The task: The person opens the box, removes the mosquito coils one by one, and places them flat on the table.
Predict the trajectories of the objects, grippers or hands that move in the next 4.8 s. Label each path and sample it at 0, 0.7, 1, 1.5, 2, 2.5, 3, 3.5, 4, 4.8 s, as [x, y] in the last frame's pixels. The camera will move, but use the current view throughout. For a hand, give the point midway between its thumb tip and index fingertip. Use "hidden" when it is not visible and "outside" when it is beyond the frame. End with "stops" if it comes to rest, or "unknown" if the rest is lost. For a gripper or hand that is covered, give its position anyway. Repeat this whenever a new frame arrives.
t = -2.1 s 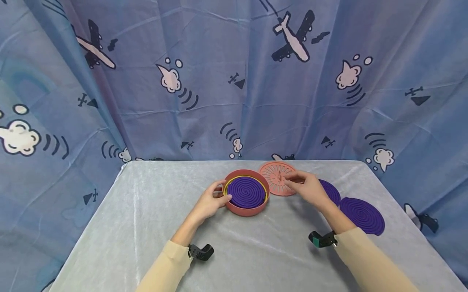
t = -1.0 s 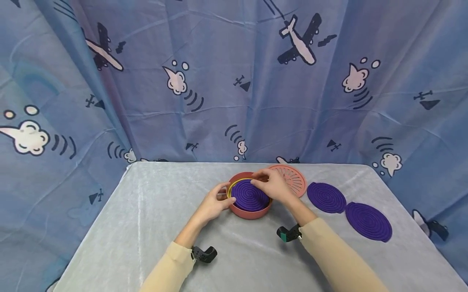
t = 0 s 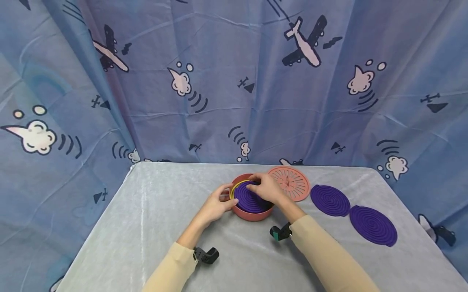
purple spiral mosquito coil: [253, 198] [253, 198] [253, 199] [253, 199] [253, 197] [254, 195] [263, 192] [278, 197] [304, 210] [323, 230]
right hand: [256, 182] [256, 184] [256, 185] [260, 183] [263, 185] [266, 183] [276, 179] [292, 185] [317, 197] [335, 218]

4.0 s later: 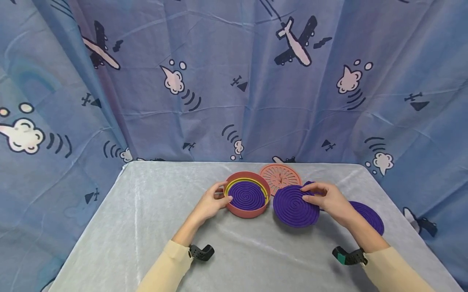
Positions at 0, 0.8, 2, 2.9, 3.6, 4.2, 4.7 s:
purple spiral mosquito coil: [296, 206] [315, 225] [319, 227] stops
right hand: [309, 193] [326, 213] [329, 209] [286, 193] [274, 191] stops

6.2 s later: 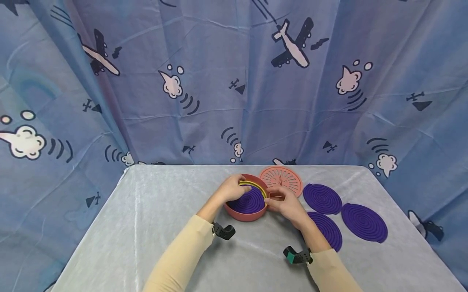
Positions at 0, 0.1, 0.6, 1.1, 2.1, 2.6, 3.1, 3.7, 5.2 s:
purple spiral mosquito coil: [246, 200] [246, 200] [247, 199] [246, 198] [246, 195] [240, 190] [227, 185] [206, 180] [169, 195]
left hand: [256, 183] [256, 183] [256, 185] [255, 185] [254, 182] [247, 176] [233, 173] [211, 169] [171, 185]

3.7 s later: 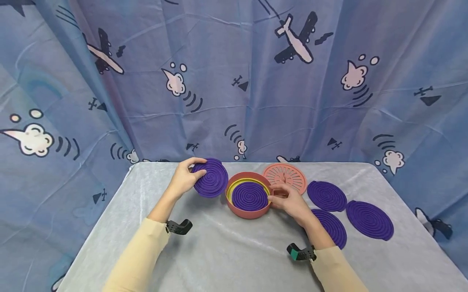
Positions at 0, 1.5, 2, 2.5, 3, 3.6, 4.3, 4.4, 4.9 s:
purple spiral mosquito coil: [209, 178] [173, 192] stops
left hand: [214, 167] [176, 183] [171, 184] [181, 179] [201, 178] [226, 175] [250, 174] [252, 175] [258, 178]

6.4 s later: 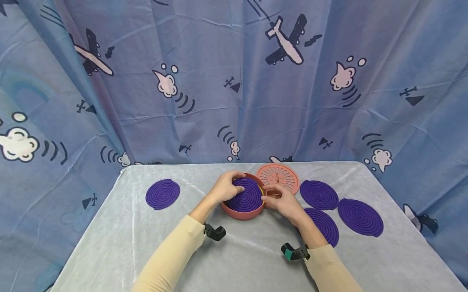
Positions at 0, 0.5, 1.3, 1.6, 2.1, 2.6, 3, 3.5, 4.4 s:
purple spiral mosquito coil: [244, 195] [244, 195] [234, 185] [219, 178] [199, 176] [198, 186] [201, 193] stops
left hand: [252, 182] [252, 183] [239, 172] [224, 166] [202, 165] [202, 176] [205, 183] [206, 181] [216, 174]

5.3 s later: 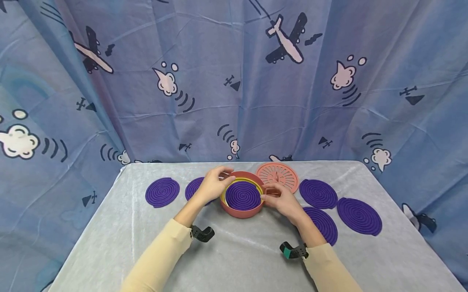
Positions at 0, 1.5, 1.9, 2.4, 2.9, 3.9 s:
purple spiral mosquito coil: [243, 195] [244, 194] [243, 194] [244, 194] [244, 193] [230, 185]
left hand: [243, 174] [251, 179] [250, 179] [252, 182] [252, 180] [236, 171]

